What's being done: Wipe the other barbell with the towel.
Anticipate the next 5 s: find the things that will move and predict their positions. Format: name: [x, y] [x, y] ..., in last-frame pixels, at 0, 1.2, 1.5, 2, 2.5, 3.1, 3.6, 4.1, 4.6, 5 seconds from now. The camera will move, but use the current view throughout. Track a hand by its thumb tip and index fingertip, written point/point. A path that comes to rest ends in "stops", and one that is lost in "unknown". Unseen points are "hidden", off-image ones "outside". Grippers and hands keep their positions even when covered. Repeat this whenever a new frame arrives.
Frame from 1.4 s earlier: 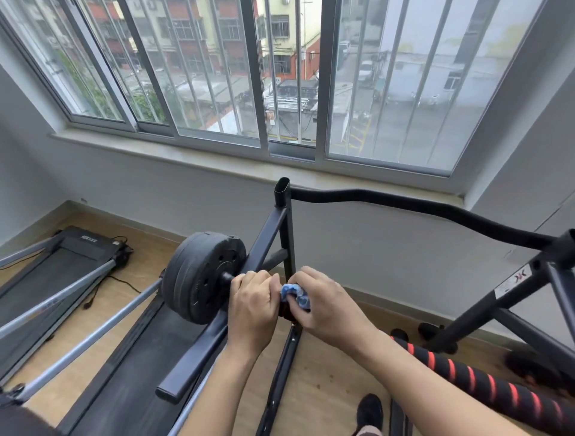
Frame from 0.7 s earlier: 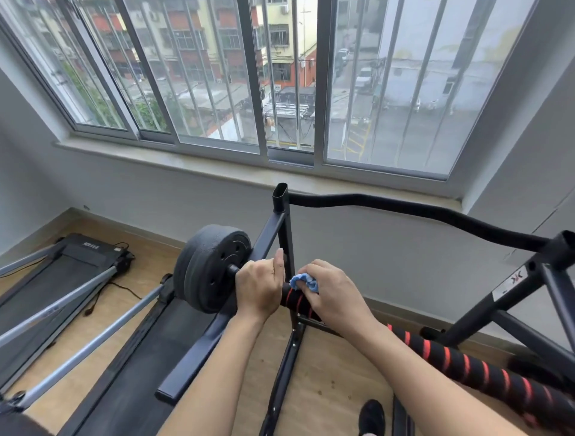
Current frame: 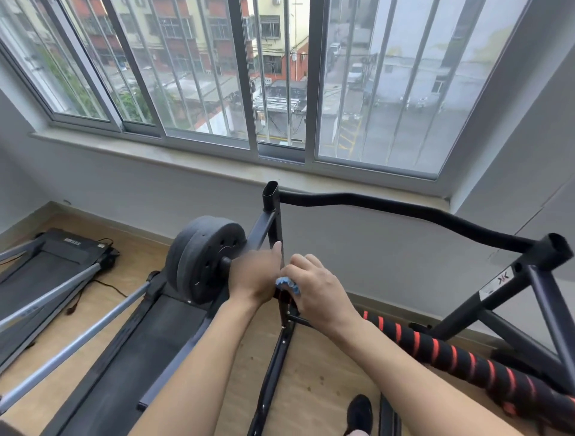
blue and white towel: [287, 285] [303, 264] [306, 259] [307, 255] [304, 252] [304, 253] [307, 244] [306, 241] [314, 229] [319, 227]
barbell with black and red padded bar: [373, 325] [376, 305] [378, 301] [375, 291] [376, 285] [379, 284] [377, 277] [378, 270] [387, 266] [385, 270]
left hand: [276, 241]/[268, 274] [285, 246]/[280, 264] [300, 232]/[290, 243] [294, 238]/[287, 252] [294, 237]/[288, 254] [289, 230]/[285, 253] [295, 230]/[289, 238] [295, 224]/[290, 236] [293, 213]/[292, 237] [302, 210]/[296, 217]
right hand: [289, 280]/[284, 279] [304, 263]/[303, 262] [309, 258]/[309, 258] [312, 256]/[307, 252] [310, 252]/[306, 249] [306, 250]/[306, 249] [309, 245]/[306, 241] [310, 241]/[300, 231] [314, 227]/[310, 226] [317, 224]/[312, 225]

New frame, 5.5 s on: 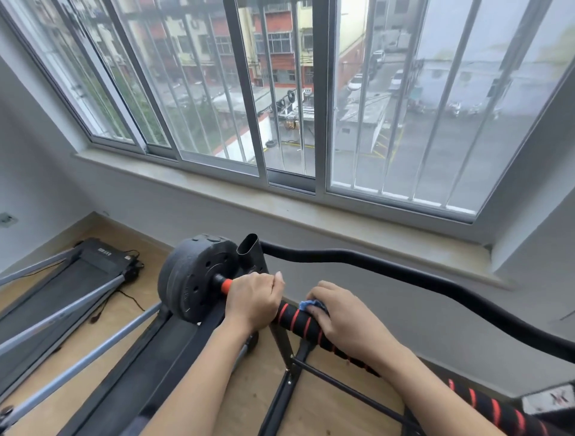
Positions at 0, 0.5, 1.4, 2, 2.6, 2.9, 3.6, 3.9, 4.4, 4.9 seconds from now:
blue and white towel: [311, 306] [307, 311] [302, 318] [298, 338] [290, 347] [283, 345] [296, 349] [293, 352] [289, 357] [276, 345]
barbell with black and red padded bar: [382, 367] [388, 364] [378, 376] [380, 385] [382, 386] [383, 389] [376, 395] [376, 392] [373, 401] [363, 405]
left hand: [277, 274]/[266, 300] [282, 270]/[291, 253] [283, 287]/[269, 306] [279, 299]/[260, 321] [267, 300]/[266, 319] [263, 300]/[267, 319] [267, 306]/[266, 328] [277, 295]/[267, 313] [260, 302]/[260, 331] [254, 324]/[252, 327]
right hand: [306, 302]/[304, 303] [297, 311]/[296, 308] [292, 318]/[295, 318] [286, 333]/[291, 321] [284, 326]/[291, 328] [283, 315]/[289, 319] [277, 331]/[287, 326] [279, 329]/[288, 330] [276, 329]/[289, 328] [271, 341]/[284, 341]

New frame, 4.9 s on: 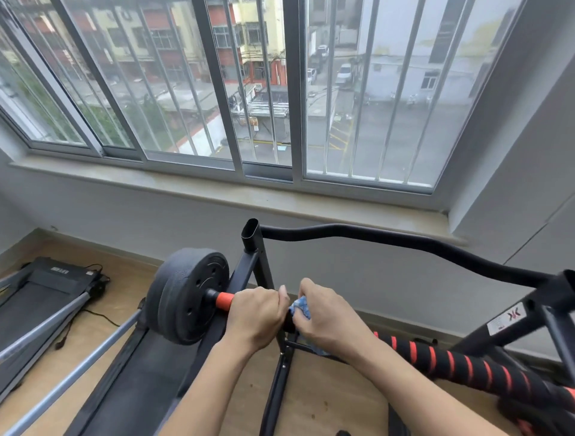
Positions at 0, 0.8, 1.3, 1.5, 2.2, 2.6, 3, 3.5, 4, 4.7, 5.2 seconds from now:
blue and white towel: [301, 308] [301, 336] [303, 343] [325, 303] [316, 324] [315, 323] [320, 313] [317, 316] [318, 311] [323, 299] [322, 303]
barbell with black and red padded bar: [377, 346] [369, 360] [369, 364] [367, 364] [372, 356] [367, 350] [376, 341] [373, 331] [375, 329] [378, 325] [377, 318]
left hand: [271, 298]/[267, 303] [280, 298]/[270, 329] [270, 316]/[266, 328] [274, 314]/[267, 331] [285, 303]/[276, 309] [294, 305]/[289, 307] [308, 292]/[296, 313] [317, 293]/[308, 307] [313, 275]/[306, 277] [317, 276]/[305, 289] [321, 278]/[306, 290]
right hand: [295, 305]/[307, 303] [295, 312]/[305, 316] [293, 319]/[303, 323] [312, 289]/[324, 296] [312, 321]/[315, 328] [312, 318]/[311, 323] [318, 309]/[314, 313] [321, 311]/[313, 310] [320, 305]/[313, 307] [323, 295]/[320, 300] [325, 298]/[320, 298]

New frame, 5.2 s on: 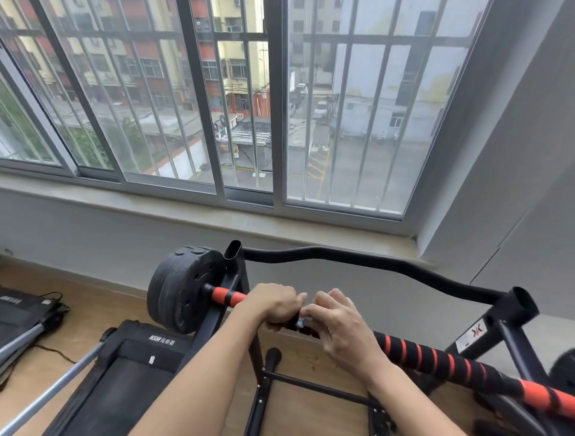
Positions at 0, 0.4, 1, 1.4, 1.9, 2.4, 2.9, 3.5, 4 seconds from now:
blue and white towel: [303, 322] [308, 312] [309, 314] [308, 311] [345, 361] [341, 336] [339, 332] [335, 346] [334, 355]
barbell with black and red padded bar: [355, 337] [357, 335] [360, 331] [358, 332] [358, 332] [358, 333] [358, 336] [358, 349] [353, 355]
left hand: [301, 299]/[287, 311] [297, 290]/[291, 309] [302, 293]/[291, 303] [299, 280]/[295, 291] [300, 279]/[295, 290] [306, 290]/[294, 304] [313, 314]/[294, 312] [310, 346]/[291, 334] [305, 342]/[289, 333]
right hand: [306, 317]/[300, 318] [308, 307]/[304, 309] [312, 310]/[306, 308] [311, 307]/[306, 308] [315, 330]/[323, 331] [323, 327]/[327, 324] [326, 312]/[331, 314] [325, 324]/[336, 326] [322, 325]/[331, 330]

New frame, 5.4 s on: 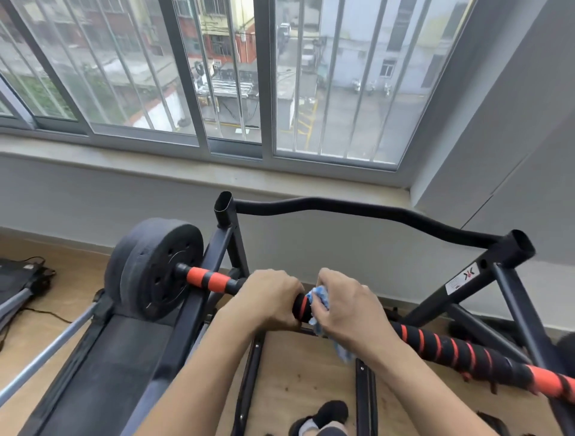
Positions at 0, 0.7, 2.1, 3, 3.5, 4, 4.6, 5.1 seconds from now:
blue and white towel: [323, 316] [330, 332] [340, 328] [339, 331] [335, 323] [342, 331] [342, 319] [340, 316]
barbell with black and red padded bar: [352, 324] [354, 329] [349, 354] [364, 355] [371, 353] [357, 339] [367, 341] [363, 341]
left hand: [299, 311]/[289, 301] [292, 316]/[290, 315] [329, 362]/[282, 334] [322, 309]/[306, 333] [324, 299]/[314, 320] [343, 296]/[315, 310] [321, 288]/[307, 305] [329, 289]/[304, 297]
right hand: [314, 289]/[328, 293] [319, 302]/[332, 304] [329, 323]/[328, 333] [339, 324]/[335, 330] [343, 318]/[338, 324] [349, 321]/[345, 329] [350, 314]/[348, 319] [343, 313]/[340, 318]

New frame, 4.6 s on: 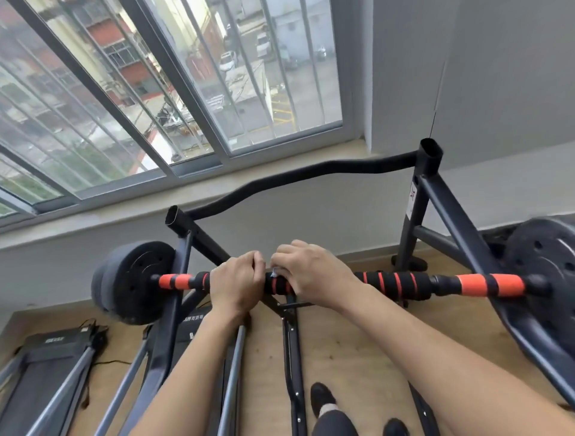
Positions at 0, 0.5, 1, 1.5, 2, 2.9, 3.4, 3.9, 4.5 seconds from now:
blue and white towel: [275, 272] [273, 271] [271, 272] [271, 280] [304, 272] [283, 286] [287, 286] [284, 296] [294, 307]
barbell with black and red padded bar: [313, 284] [313, 285] [299, 285] [306, 283] [308, 282] [303, 282] [306, 284] [309, 288] [312, 295]
left hand: [257, 254]/[253, 273] [272, 254]/[260, 268] [268, 250]/[261, 270] [264, 256]/[262, 267] [274, 255]/[259, 278] [278, 291]/[261, 279] [278, 298]/[262, 277] [276, 305]/[255, 298] [275, 305]/[258, 294]
right hand: [281, 266]/[281, 271] [273, 267]/[275, 272] [273, 268]/[267, 274] [276, 272]/[268, 281] [294, 265]/[297, 269] [268, 283]/[273, 278] [267, 267]/[275, 266] [269, 283]/[276, 278] [272, 283]/[279, 285]

